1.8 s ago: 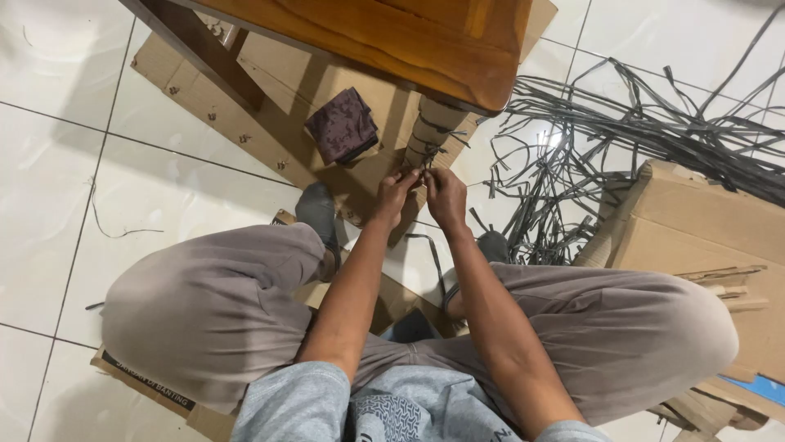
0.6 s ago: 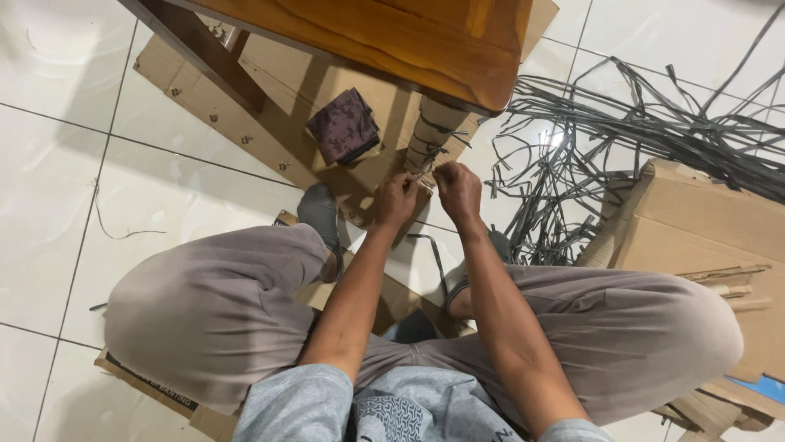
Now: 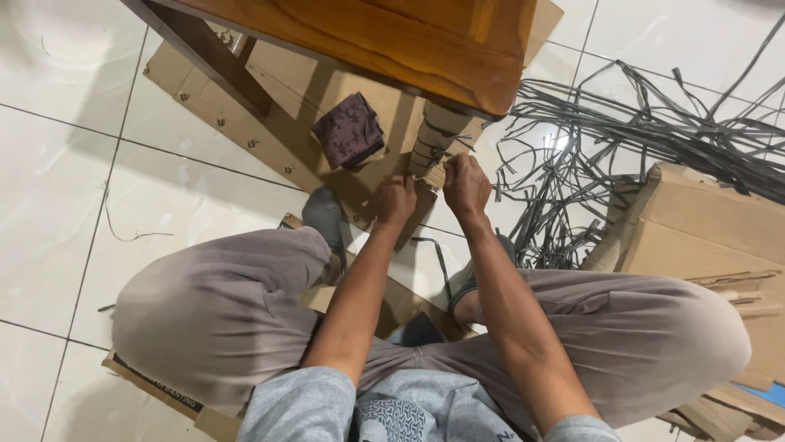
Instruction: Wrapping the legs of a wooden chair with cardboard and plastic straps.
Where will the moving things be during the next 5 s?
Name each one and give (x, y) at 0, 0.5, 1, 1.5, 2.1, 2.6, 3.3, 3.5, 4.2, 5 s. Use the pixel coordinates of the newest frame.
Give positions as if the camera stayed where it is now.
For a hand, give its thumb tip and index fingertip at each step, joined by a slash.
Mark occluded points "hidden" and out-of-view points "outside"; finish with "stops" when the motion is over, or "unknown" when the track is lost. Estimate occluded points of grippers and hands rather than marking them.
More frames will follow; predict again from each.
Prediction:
left hand: (409, 179)/(405, 183) (416, 180)/(420, 177) (423, 189)/(430, 185) (424, 178)/(419, 179) (430, 168)/(418, 179) (423, 169)/(416, 181) (425, 169)/(416, 185) (424, 169)/(416, 186) (425, 171)/(424, 173) (418, 169)/(416, 168)
right hand: (447, 166)/(452, 168) (441, 174)/(443, 172) (430, 180)/(429, 171) (428, 182)/(425, 176) (428, 181)/(428, 178) (430, 177)/(429, 179) (432, 178)/(432, 171) (430, 178)/(428, 171) (425, 181)/(422, 175) (433, 178)/(436, 179)

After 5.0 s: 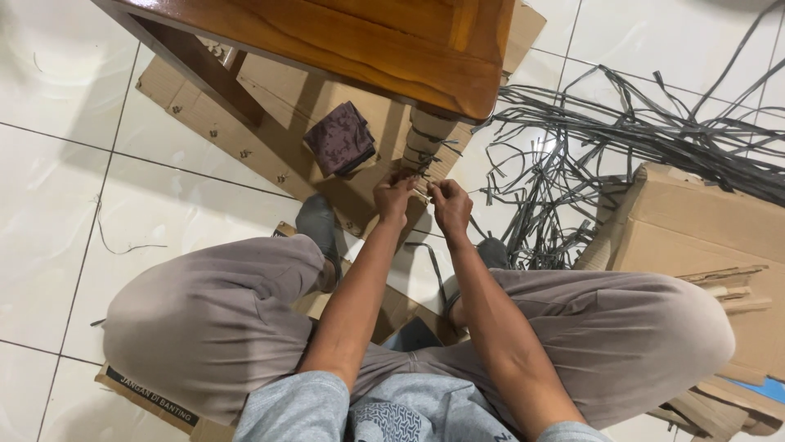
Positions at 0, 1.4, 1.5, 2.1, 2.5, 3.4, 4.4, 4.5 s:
left hand: (413, 177)/(412, 175) (421, 175)/(418, 183) (422, 176)/(420, 183) (422, 176)/(416, 187) stops
right hand: (428, 186)/(432, 187) (419, 196)/(420, 199) (419, 197)/(420, 199) (428, 180)/(431, 172) (428, 180)/(430, 176) (417, 195)/(419, 191) (415, 200)/(413, 193) (415, 201)/(413, 194)

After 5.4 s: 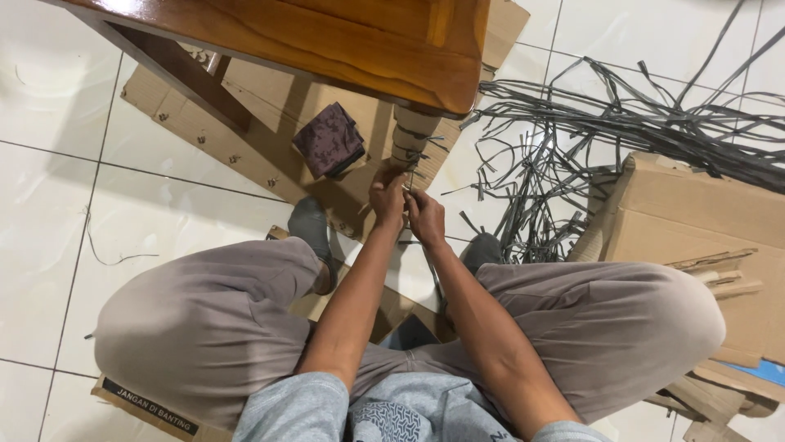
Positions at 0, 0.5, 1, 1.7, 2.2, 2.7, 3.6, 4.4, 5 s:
thin black plastic strap: hidden hidden (480, 184) (480, 184) (480, 181) (452, 168) (470, 170) (434, 174) (436, 176)
left hand: (405, 167)/(399, 163) (419, 186)/(418, 184) (421, 191)/(421, 180) (429, 202)/(430, 198) (431, 204)/(432, 200) (419, 200)/(418, 197) (427, 200)/(409, 201) (428, 183)/(404, 160) (425, 187)/(405, 166)
right hand: (407, 196)/(405, 194) (414, 203)/(413, 196) (458, 205)/(458, 198) (455, 211)/(459, 200) (464, 203)/(471, 194) (414, 213)/(414, 223) (460, 188)/(458, 182) (437, 181)/(434, 176) (439, 180)/(440, 179)

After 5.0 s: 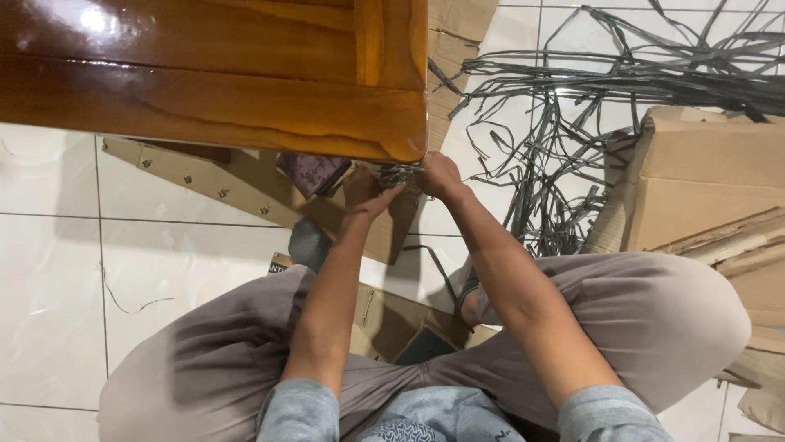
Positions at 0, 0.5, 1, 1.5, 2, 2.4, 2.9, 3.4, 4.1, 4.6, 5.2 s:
thin black plastic strap: (411, 172) (407, 180) (398, 193) (399, 194) (396, 200) (393, 205) (394, 196) stops
left hand: (404, 184)/(380, 164) (396, 184)/(374, 175) (388, 191)/(388, 186) (385, 195)/(386, 194) (392, 198)/(393, 198) (397, 193)/(397, 193) (398, 196)/(398, 195) (400, 205)/(399, 196) (396, 204)/(397, 196) (392, 198)/(392, 195) (399, 200)/(397, 199)
right hand: (418, 172)/(420, 170) (421, 174)/(421, 175) (404, 199)/(405, 200) (409, 199)/(411, 199) (406, 207)/(409, 205) (391, 218)/(393, 212) (398, 201)/(398, 195) (398, 198)/(401, 195) (399, 205)/(394, 196) (407, 210)/(393, 192) (406, 202)/(399, 196)

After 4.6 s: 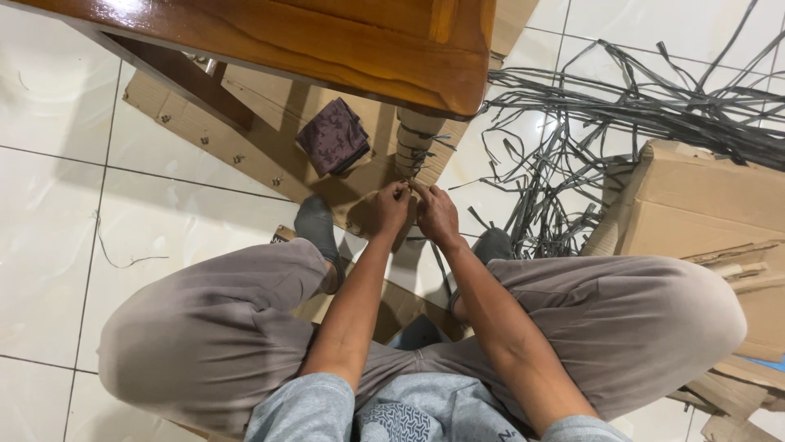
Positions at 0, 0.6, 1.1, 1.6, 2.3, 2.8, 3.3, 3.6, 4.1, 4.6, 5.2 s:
left hand: (407, 191)/(408, 189) (415, 193)/(412, 192) (409, 186)/(409, 188) (413, 186)/(413, 188) (408, 182)/(409, 179) (412, 192)/(413, 180) (412, 193)/(413, 192) (404, 186)/(395, 193) (402, 182)/(392, 184) (405, 187)/(416, 174) (409, 187)/(418, 183)
right hand: (422, 203)/(411, 184) (422, 196)/(416, 189) (419, 189)/(418, 188) (418, 189)/(419, 190) (418, 190)/(419, 189) (417, 191)/(416, 187) (421, 192)/(422, 187) (430, 182)/(436, 181) (434, 173)/(440, 174) (432, 175)/(436, 175) (419, 177)/(419, 176)

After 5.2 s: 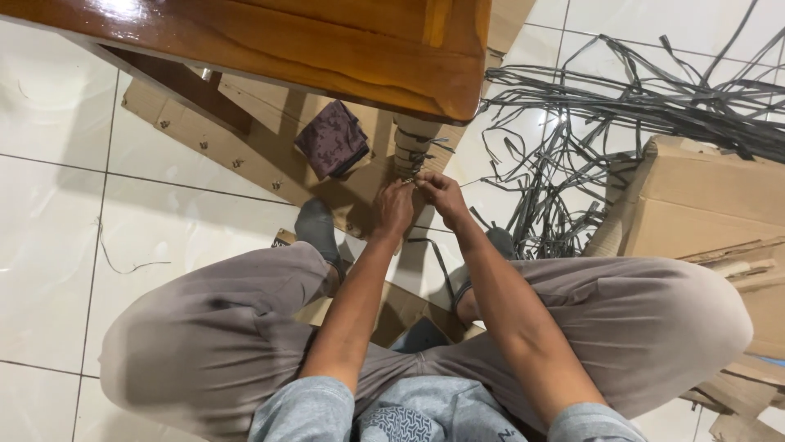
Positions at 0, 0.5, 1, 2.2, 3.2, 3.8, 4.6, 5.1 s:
left hand: (407, 191)/(416, 187) (410, 183)/(412, 186) (410, 171)/(407, 176) (416, 173)/(401, 176) (411, 184)/(416, 185) (414, 175)/(413, 178) (410, 166)/(402, 176) (411, 170)/(402, 174)
right hand: (416, 181)/(416, 180) (419, 189)/(419, 183) (417, 181)/(418, 178) (417, 178)/(418, 173) (417, 178)/(417, 175) (417, 180)/(416, 176) (421, 179)/(424, 176) (430, 178)/(435, 182)

